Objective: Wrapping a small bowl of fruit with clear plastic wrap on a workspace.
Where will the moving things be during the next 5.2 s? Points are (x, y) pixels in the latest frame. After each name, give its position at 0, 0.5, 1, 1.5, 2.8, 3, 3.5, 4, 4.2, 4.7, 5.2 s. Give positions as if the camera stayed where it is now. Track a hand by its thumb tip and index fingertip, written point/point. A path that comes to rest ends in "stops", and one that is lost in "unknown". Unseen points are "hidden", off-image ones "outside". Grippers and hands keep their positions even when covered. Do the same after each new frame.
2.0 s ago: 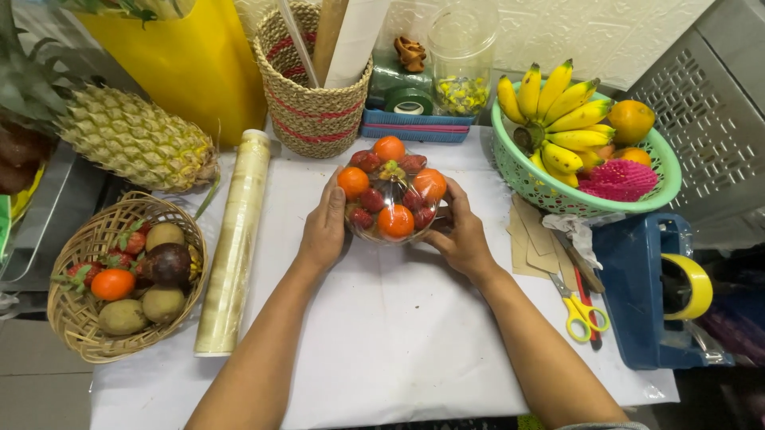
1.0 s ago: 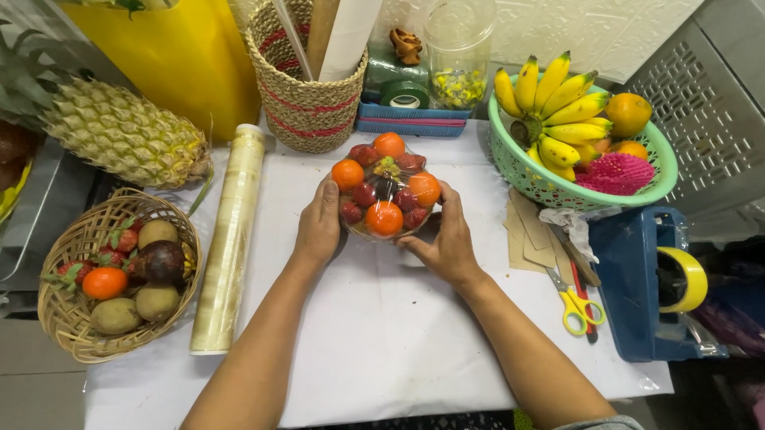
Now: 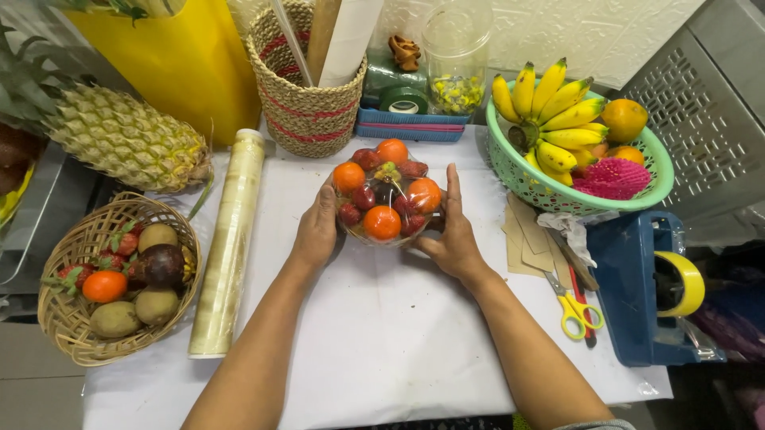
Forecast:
left hand: (327, 181)/(341, 166) (376, 233)/(327, 158) (386, 256)/(320, 167) (389, 258)/(327, 168) (379, 250)/(323, 163) (381, 248)/(330, 165) (385, 219)/(355, 159) (366, 211)/(346, 166) (374, 206)/(357, 161) (353, 197)/(349, 162) (342, 188)/(345, 162)
right hand: (404, 239)/(457, 169) (396, 256)/(454, 176) (399, 250)/(453, 175) (397, 252)/(455, 179) (422, 234)/(461, 175) (427, 240)/(442, 190) (413, 257)/(427, 215) (417, 245)/(432, 199) (418, 244)/(431, 198) (419, 240)/(428, 196) (444, 228)/(449, 187)

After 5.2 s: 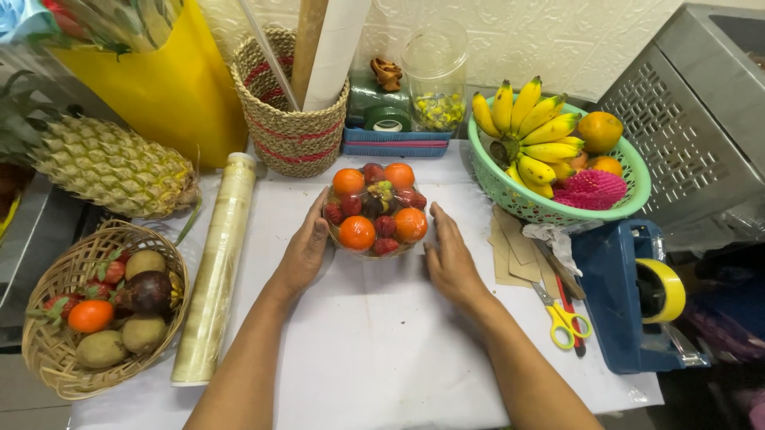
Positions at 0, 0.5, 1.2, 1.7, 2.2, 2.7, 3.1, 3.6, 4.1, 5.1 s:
strip of clear adhesive tape: hidden hidden (673, 329) (688, 346) (684, 346) (683, 346) (684, 354) (688, 358) (597, 318) (414, 237)
left hand: (325, 209)/(329, 181) (320, 217)/(327, 185) (321, 218)/(325, 185) (325, 216)/(328, 184) (327, 217)/(327, 184) (327, 218)/(326, 184) (326, 217)/(327, 184) (327, 218)/(327, 185) (328, 221)/(315, 185) (303, 207)/(298, 179)
right hand: (430, 241)/(433, 201) (678, 320)/(678, 305) (683, 342)/(682, 339) (698, 368)/(702, 370) (688, 364)/(688, 370) (684, 367)/(677, 371) (680, 362)/(675, 372) (680, 361)/(685, 369) (714, 372)/(715, 366) (425, 253)/(422, 229)

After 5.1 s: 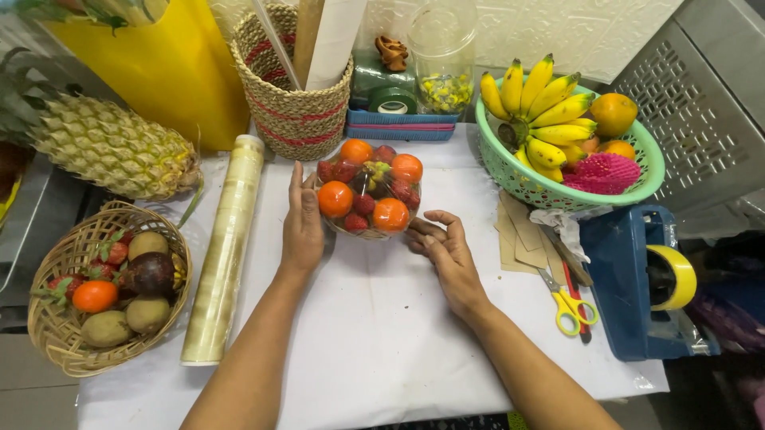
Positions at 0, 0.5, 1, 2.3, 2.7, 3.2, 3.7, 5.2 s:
strip of clear adhesive tape: (417, 222) (421, 222) (427, 211) (425, 195) hidden hidden hidden hidden
left hand: (304, 190)/(299, 162) (306, 185)/(322, 164) (297, 193)/(308, 171) (305, 197)/(308, 172) (305, 204)/(314, 174) (304, 190)/(321, 181) (293, 197)/(305, 179) (308, 196)/(324, 165)
right hand: (429, 238)/(426, 214) (436, 230)/(428, 222) (436, 226)/(440, 192) (426, 205)/(417, 194) (420, 200)/(410, 171) (419, 206)/(406, 189) (431, 202)/(414, 184) (434, 208)/(419, 182)

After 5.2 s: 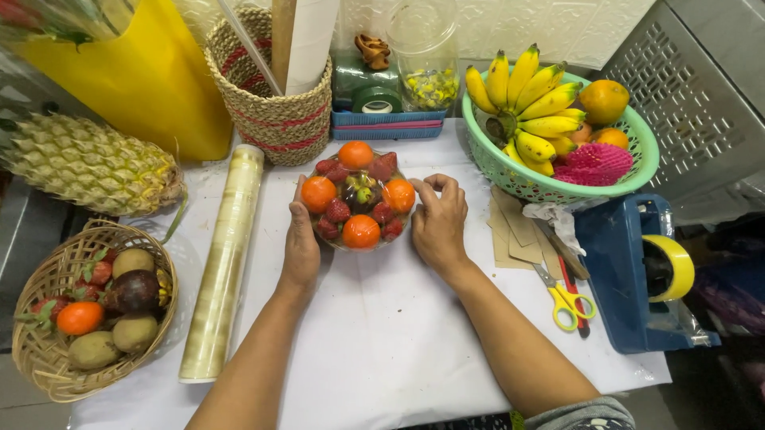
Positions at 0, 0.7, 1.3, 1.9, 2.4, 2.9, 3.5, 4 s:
left hand: (292, 206)/(309, 172) (284, 215)/(288, 186) (279, 212)/(293, 177) (289, 203)/(313, 171) (287, 206)/(300, 182) (276, 219)/(298, 185) (280, 205)/(310, 176) (279, 190)/(329, 166)
right hand: (426, 209)/(409, 183) (426, 209)/(413, 181) (422, 215)/(411, 212) (416, 216)/(402, 178) (419, 216)/(404, 189) (419, 215)/(404, 182) (411, 204)/(398, 180) (402, 205)/(394, 195)

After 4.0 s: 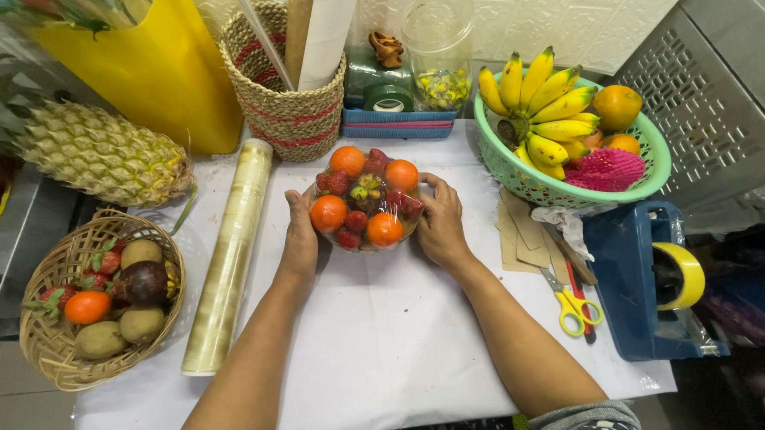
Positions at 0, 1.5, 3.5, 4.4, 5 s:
strip of clear adhesive tape: hidden (447, 186) (424, 201) stops
left hand: (293, 184)/(341, 162) (289, 209)/(299, 180) (303, 196)/(329, 170) (304, 198)/(327, 171) (301, 197)/(322, 171)
right hand: (410, 204)/(402, 194) (456, 187)/(470, 163) (419, 211)/(417, 190) (419, 216)/(419, 192) (417, 209)/(424, 195)

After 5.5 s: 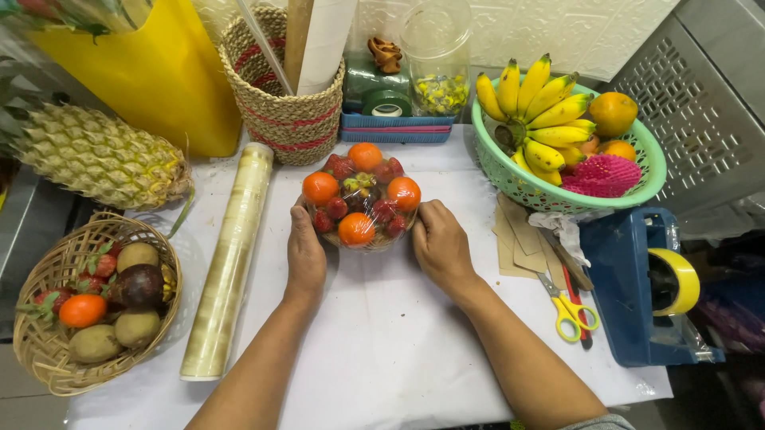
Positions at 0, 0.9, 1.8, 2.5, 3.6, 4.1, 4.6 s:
small plastic-wrapped bowl of fruit: (361, 196) (361, 196) (362, 197) (368, 201) (369, 207) (365, 214) (336, 226)
left hand: (298, 201)/(321, 175) (299, 199)/(314, 173) (278, 207)/(297, 183) (298, 202)/(338, 162) (305, 201)/(331, 172) (279, 203)/(336, 193) (216, 206)/(289, 190)
right hand: (421, 220)/(414, 224) (420, 240)/(413, 233) (431, 212)/(421, 188) (449, 199)/(407, 167) (461, 210)/(422, 185) (458, 219)/(422, 192) (432, 223)/(415, 195)

